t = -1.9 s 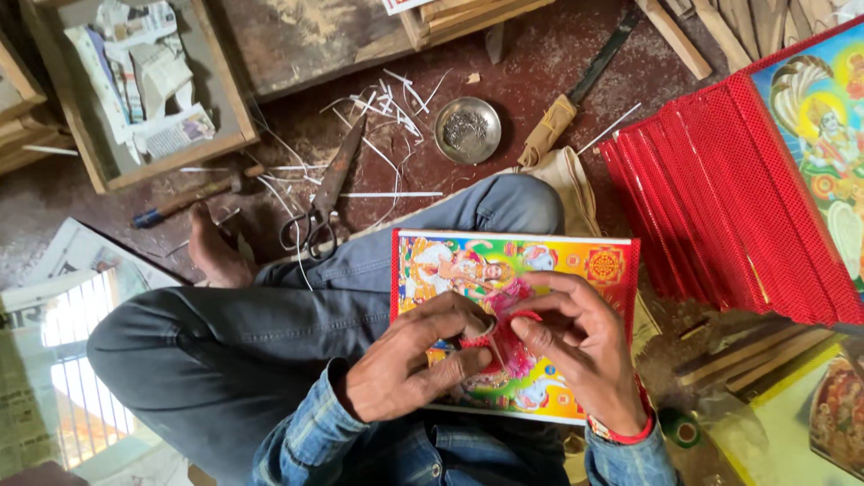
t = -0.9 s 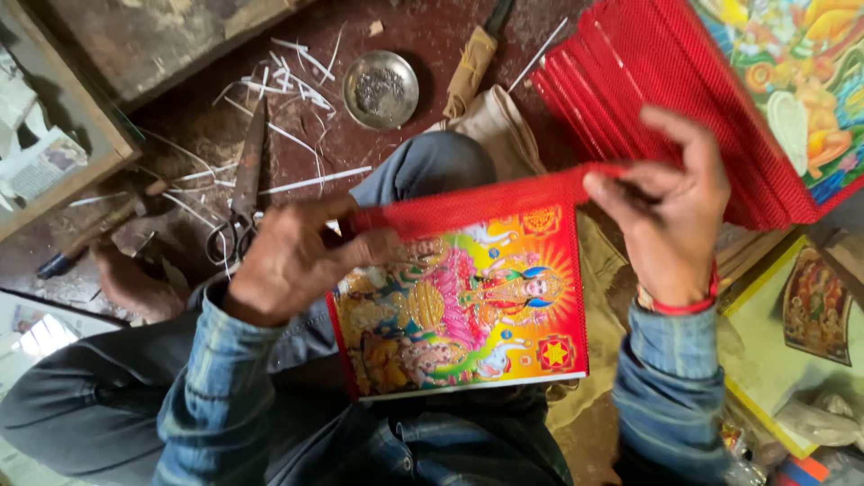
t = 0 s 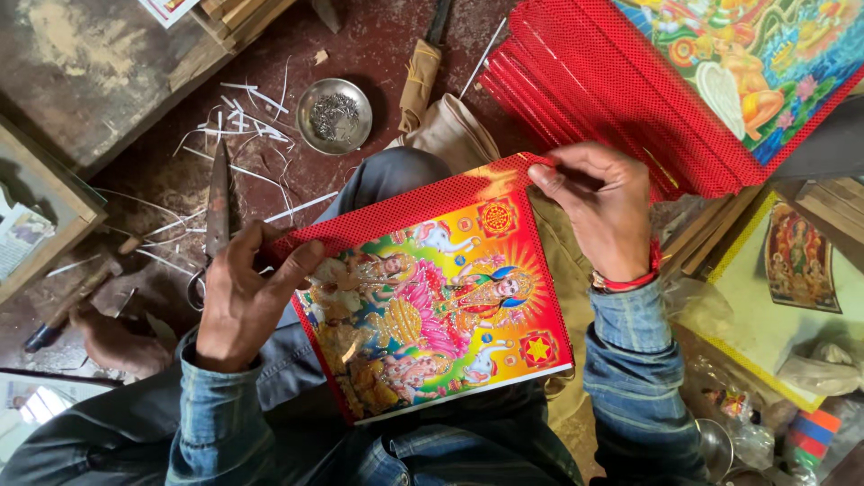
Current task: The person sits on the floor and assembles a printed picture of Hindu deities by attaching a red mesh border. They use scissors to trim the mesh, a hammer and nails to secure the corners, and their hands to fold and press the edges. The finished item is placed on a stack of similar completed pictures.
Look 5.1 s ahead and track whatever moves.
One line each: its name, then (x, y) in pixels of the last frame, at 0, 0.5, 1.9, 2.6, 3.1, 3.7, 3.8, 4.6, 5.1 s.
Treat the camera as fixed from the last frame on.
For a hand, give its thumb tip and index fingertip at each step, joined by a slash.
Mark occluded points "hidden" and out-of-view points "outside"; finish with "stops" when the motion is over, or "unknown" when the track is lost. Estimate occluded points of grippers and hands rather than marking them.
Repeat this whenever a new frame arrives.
roll of red mesh tape: (270, 251) (262, 254) (270, 255) (231, 279) (237, 273) (237, 272) (240, 271) (245, 309) (239, 317)
left hand: (315, 248)/(288, 258) (308, 248)/(287, 256) (312, 246)/(287, 258) (263, 281)/(268, 268) (286, 270)/(252, 273) (283, 265)/(245, 279) (287, 266)/(249, 279) (285, 304)/(247, 322) (279, 313)/(239, 333)
right hand: (537, 172)/(544, 166) (520, 170)/(533, 151) (520, 178)/(522, 167) (526, 180)/(543, 148) (524, 179)/(540, 148) (524, 179)/(542, 148) (524, 178)/(543, 146) (477, 122)/(509, 66) (460, 126)/(492, 73)

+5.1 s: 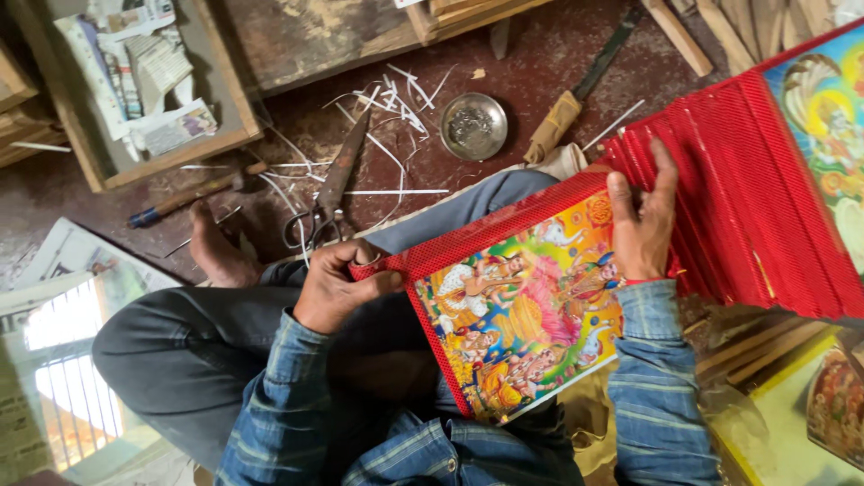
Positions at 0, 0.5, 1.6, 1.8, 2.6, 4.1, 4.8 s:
red-bordered picture of Hindu deities: (524, 300) (517, 302) (522, 283) (512, 309) (540, 326) (535, 334) (538, 322)
roll of red mesh tape: (363, 267) (361, 278) (358, 281) (362, 282) (391, 240) (357, 252) (362, 243)
large rusty scissors: (331, 189) (331, 189) (331, 189) (331, 189) (331, 189) (329, 194) (252, 189)
left hand: (397, 277)/(358, 281) (395, 286)/(357, 294) (387, 291)/(350, 298) (390, 292)/(356, 297) (412, 256)/(393, 255) (315, 245)/(301, 226) (260, 238)/(244, 223)
right hand: (613, 175)/(653, 141) (617, 169)/(669, 136) (362, 235)/(364, 183) (565, 118)/(590, 74) (647, 235)/(675, 219) (364, 256)/(327, 197) (374, 252)/(328, 187)

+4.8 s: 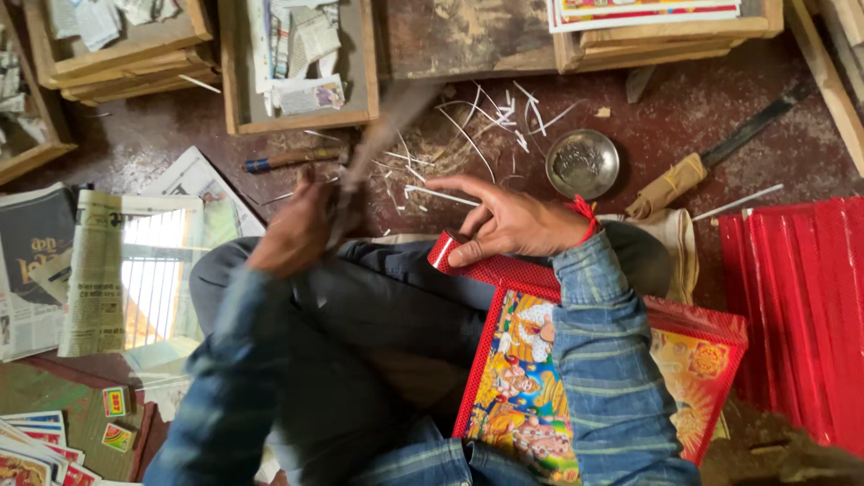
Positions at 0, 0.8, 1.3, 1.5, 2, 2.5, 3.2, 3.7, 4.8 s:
roll of red mesh tape: (447, 252) (448, 259) (444, 262) (445, 263) (430, 243) (607, 112) (660, 138) stops
large rusty scissors: (358, 169) (296, 320) (409, 353) (420, 339) (418, 336) (415, 200) (418, 183) stops
left hand: (351, 215)/(340, 196) (290, 382)/(279, 359) (373, 395)/(373, 366) (385, 373)/(389, 345) (381, 369)/(381, 355) (396, 240)/(373, 229) (466, 246)/(471, 256) (525, 269)/(523, 274) (505, 270)/(490, 278)
right hand: (457, 267)/(430, 190) (458, 270)/(433, 188) (455, 274)/(423, 190) (455, 275)/(423, 190) (439, 251)/(417, 177) (607, 133)/(641, 74) (645, 156)/(672, 109) (699, 335)/(718, 324) (507, 369)/(520, 346)

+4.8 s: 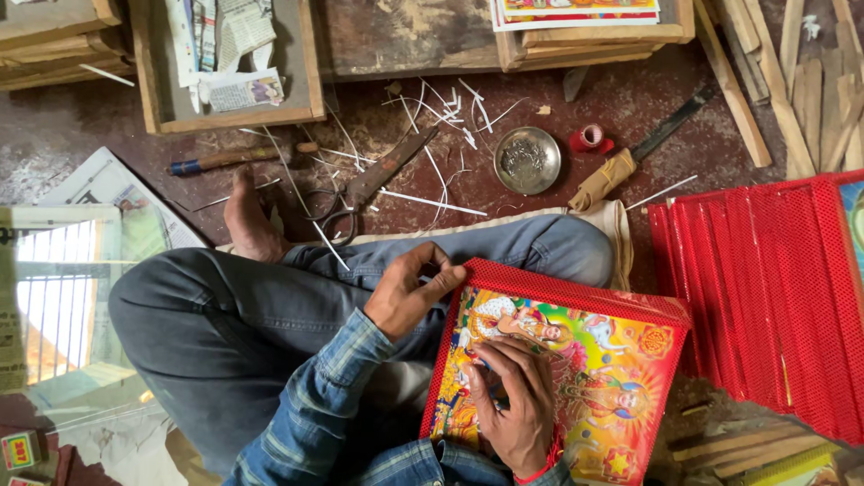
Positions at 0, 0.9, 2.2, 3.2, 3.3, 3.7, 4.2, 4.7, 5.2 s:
red-bordered picture of Hindu deities: (556, 378) (563, 374) (550, 362) (525, 439) (530, 435) (540, 432) (539, 425) (543, 422) (546, 451)
left hand: (462, 271)/(447, 280) (458, 251)/(476, 260) (487, 259)/(482, 267) (382, 380)/(367, 347) (378, 380)/(361, 345) (351, 362)/(360, 339) (332, 350)/(376, 363) (352, 363)/(373, 385) (488, 460)/(481, 418)
right hand: (470, 370)/(482, 346) (485, 364)/(501, 337) (699, 311)/(692, 311) (674, 432)/(676, 430) (679, 434)/(681, 429) (690, 423)/(702, 427) (701, 413)/(711, 421) (703, 418)/(711, 430) (687, 464)/(697, 463)

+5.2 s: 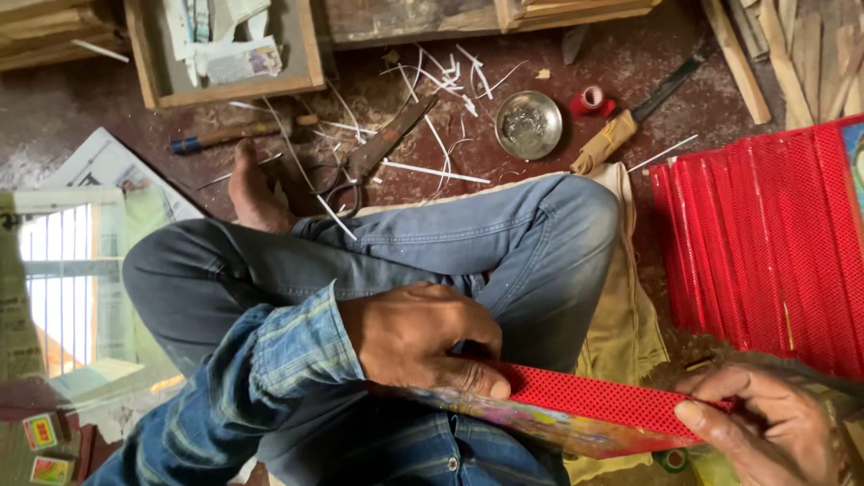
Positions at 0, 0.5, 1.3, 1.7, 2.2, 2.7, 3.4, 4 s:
red-bordered picture of Hindu deities: (553, 409) (535, 403) (520, 406) (511, 420) (512, 396) (512, 388) (510, 392) (530, 379)
left hand: (503, 397)/(492, 366) (479, 366)/(464, 352) (449, 354)/(450, 354) (414, 365)/(431, 354) (551, 429)/(568, 369) (561, 408)/(514, 365) (669, 466)/(608, 385) (632, 437)/(697, 378)
right hand: (691, 414)/(702, 412) (672, 403)/(682, 402) (643, 413)/(652, 408) (667, 414)/(680, 413) (662, 420)/(677, 422) (661, 398)/(663, 397) (685, 398)/(658, 388) (622, 423)/(696, 370)

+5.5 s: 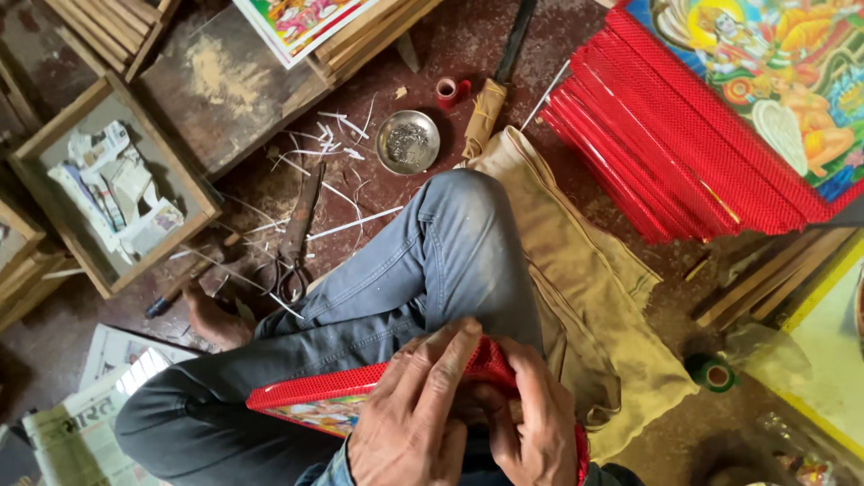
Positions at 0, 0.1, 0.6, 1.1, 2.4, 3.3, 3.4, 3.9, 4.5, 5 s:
red-bordered picture of Hindu deities: (391, 394) (388, 395) (389, 391) (382, 402) (474, 333) (455, 269) (469, 267) (484, 241) (465, 299) (471, 303)
left hand: (446, 418)/(464, 324) (453, 412)/(468, 323) (456, 373)/(451, 305) (501, 389)/(483, 341) (276, 343)/(272, 316) (342, 294)/(356, 277) (355, 303)/(368, 288) (409, 350)/(412, 332) (382, 307)/(374, 274) (361, 300)/(374, 286)
right hand: (487, 381)/(498, 332) (481, 377)/(494, 333) (502, 374)/(499, 312) (508, 375)/(496, 301) (590, 243)/(567, 246) (630, 260)/(594, 253) (606, 318)/(582, 288) (576, 153)/(559, 149) (399, 206)/(401, 191) (641, 337)/(624, 316)

